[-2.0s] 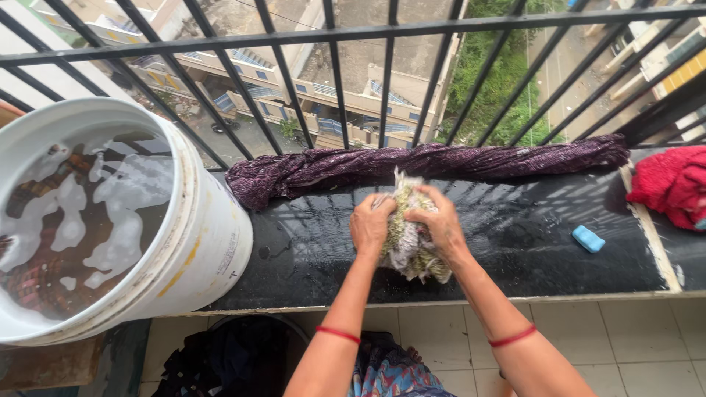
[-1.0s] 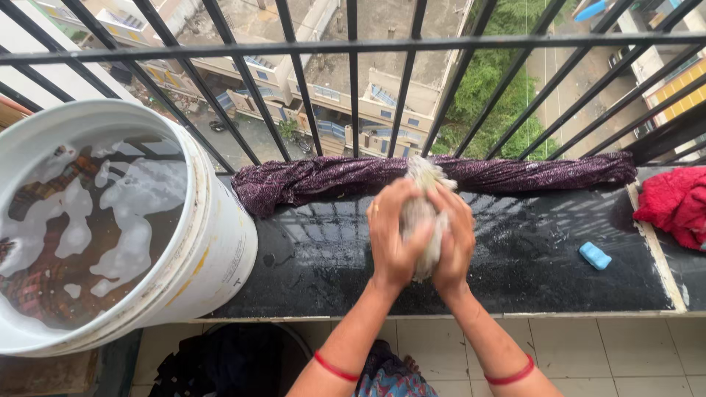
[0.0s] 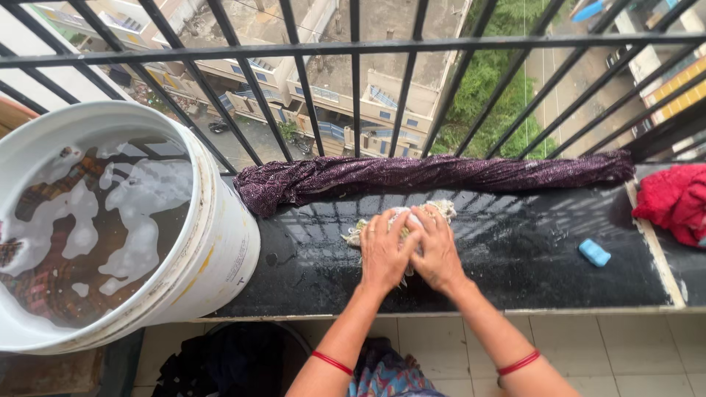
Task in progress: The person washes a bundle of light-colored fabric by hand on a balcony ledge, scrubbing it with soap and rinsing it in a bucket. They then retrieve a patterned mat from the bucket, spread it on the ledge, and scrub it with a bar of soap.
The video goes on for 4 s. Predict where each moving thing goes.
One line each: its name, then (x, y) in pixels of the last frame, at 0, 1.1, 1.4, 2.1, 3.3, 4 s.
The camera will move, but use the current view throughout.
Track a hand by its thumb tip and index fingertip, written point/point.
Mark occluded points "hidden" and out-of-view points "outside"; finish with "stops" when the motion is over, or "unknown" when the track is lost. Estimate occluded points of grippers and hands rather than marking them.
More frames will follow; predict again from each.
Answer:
frayed white and pale green cloth: (404, 232) (415, 215) (401, 237) (398, 243) (419, 231) (403, 236)
left hand: (415, 230)/(405, 210) (420, 229)/(412, 225) (368, 227)/(360, 218) (382, 232)/(375, 218) (417, 184)/(403, 187) (404, 208)/(394, 198)
right hand: (398, 246)/(403, 215) (455, 210)/(447, 216) (459, 208)/(454, 204) (421, 230)/(411, 216) (438, 184)/(415, 192) (424, 197)/(406, 191)

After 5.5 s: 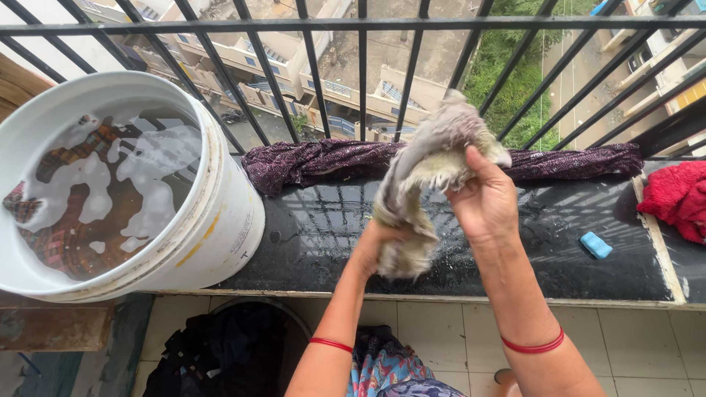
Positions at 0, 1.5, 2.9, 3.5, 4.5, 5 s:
frayed white and pale green cloth: (425, 176) (418, 205) (418, 209) (480, 156) (418, 211) (418, 208)
left hand: (407, 237)/(408, 221) (427, 235)/(401, 200) (440, 224)/(401, 212) (464, 209)/(441, 185) (427, 234)/(412, 220) (431, 221)/(396, 203)
right hand: (473, 153)/(466, 136) (437, 230)/(434, 220) (468, 218)/(457, 209) (459, 207)/(468, 180) (428, 229)/(430, 206) (446, 208)/(442, 223)

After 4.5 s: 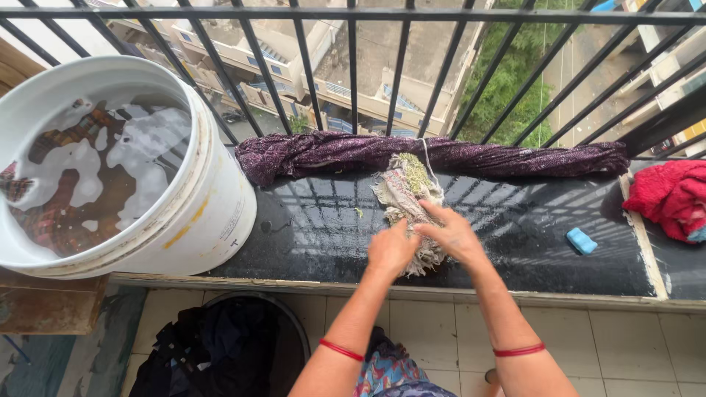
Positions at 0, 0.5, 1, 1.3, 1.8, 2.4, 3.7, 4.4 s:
frayed white and pale green cloth: (411, 210) (411, 206) (410, 205) (409, 205) (411, 193) (418, 197) (418, 208) (422, 211)
left hand: (419, 232)/(405, 218) (424, 219)/(390, 200) (418, 222)/(386, 204) (384, 197)/(396, 200) (438, 215)/(398, 196) (430, 223)/(409, 204) (363, 214)/(347, 196) (350, 174)/(340, 165)
right hand: (420, 228)/(424, 205) (439, 208)/(435, 223) (430, 179)/(428, 170) (429, 239)/(423, 244) (434, 207)/(421, 198) (423, 220)/(423, 209) (391, 232)/(401, 202) (383, 227)/(383, 197)

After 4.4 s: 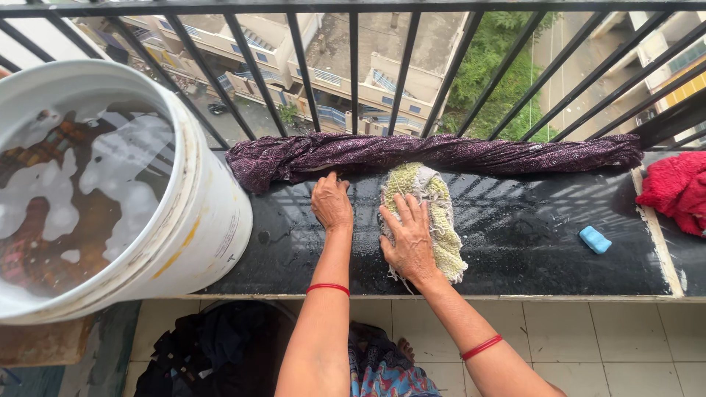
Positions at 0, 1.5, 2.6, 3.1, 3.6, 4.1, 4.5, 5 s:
frayed white and pale green cloth: (422, 221) (418, 227) (410, 227) (421, 212) (415, 228) (407, 228) (427, 200) (413, 238)
left hand: (346, 183)/(335, 174) (399, 190)/(388, 182) (373, 211)/(361, 202) (419, 214)/(412, 188) (420, 180)/(412, 171) (364, 211)/(369, 200) (421, 193)/(416, 174) (383, 199)/(378, 197)
right hand: (382, 239)/(382, 208) (427, 177)/(430, 161) (473, 213)/(475, 197) (419, 231)/(426, 199) (433, 186)/(417, 176) (458, 201)/(448, 189) (440, 208)/(442, 176) (450, 207)/(439, 195)

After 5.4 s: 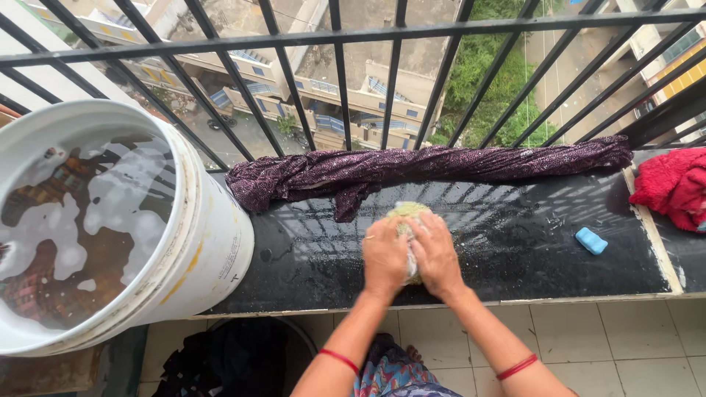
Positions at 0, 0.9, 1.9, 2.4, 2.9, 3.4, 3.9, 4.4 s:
frayed white and pale green cloth: (409, 238) (398, 231) (401, 238) (406, 236) (408, 234) (425, 214) (407, 237) (407, 239)
left hand: (411, 230)/(404, 211) (383, 217)/(384, 206) (358, 213)/(353, 205) (350, 210)/(347, 204) (335, 204)/(322, 190) (424, 199)/(408, 188) (361, 220)/(360, 203) (408, 232)/(398, 212)
right hand: (419, 235)/(413, 215) (419, 221)/(417, 203) (418, 231)/(420, 212) (424, 229)/(424, 210) (458, 217)/(451, 212) (442, 196)/(436, 180) (482, 201)/(478, 191) (416, 232)/(415, 206)

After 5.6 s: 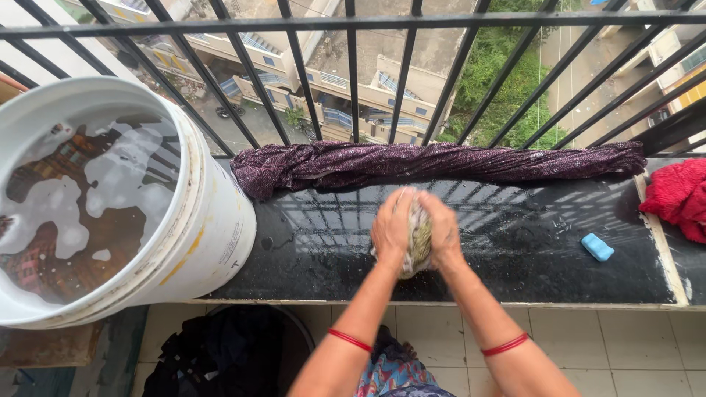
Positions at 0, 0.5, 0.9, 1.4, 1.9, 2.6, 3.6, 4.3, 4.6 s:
frayed white and pale green cloth: (415, 235) (409, 238) (423, 218) (404, 234) (413, 236) (431, 197) (412, 240) (422, 233) (412, 243)
left hand: (412, 199)/(404, 189) (370, 218)/(374, 204) (425, 199)/(417, 185) (348, 203)/(347, 193) (418, 230)/(412, 205) (430, 213)/(420, 187) (401, 238)/(396, 215) (430, 240)/(420, 211) (369, 211)/(363, 205)
right hand: (431, 196)/(418, 191) (473, 213)/(460, 203) (443, 200)/(429, 195) (485, 199)/(470, 190) (418, 234)/(418, 212) (441, 219)/(450, 185) (435, 234)/(431, 215) (428, 238)/(430, 210) (504, 206)/(493, 194)

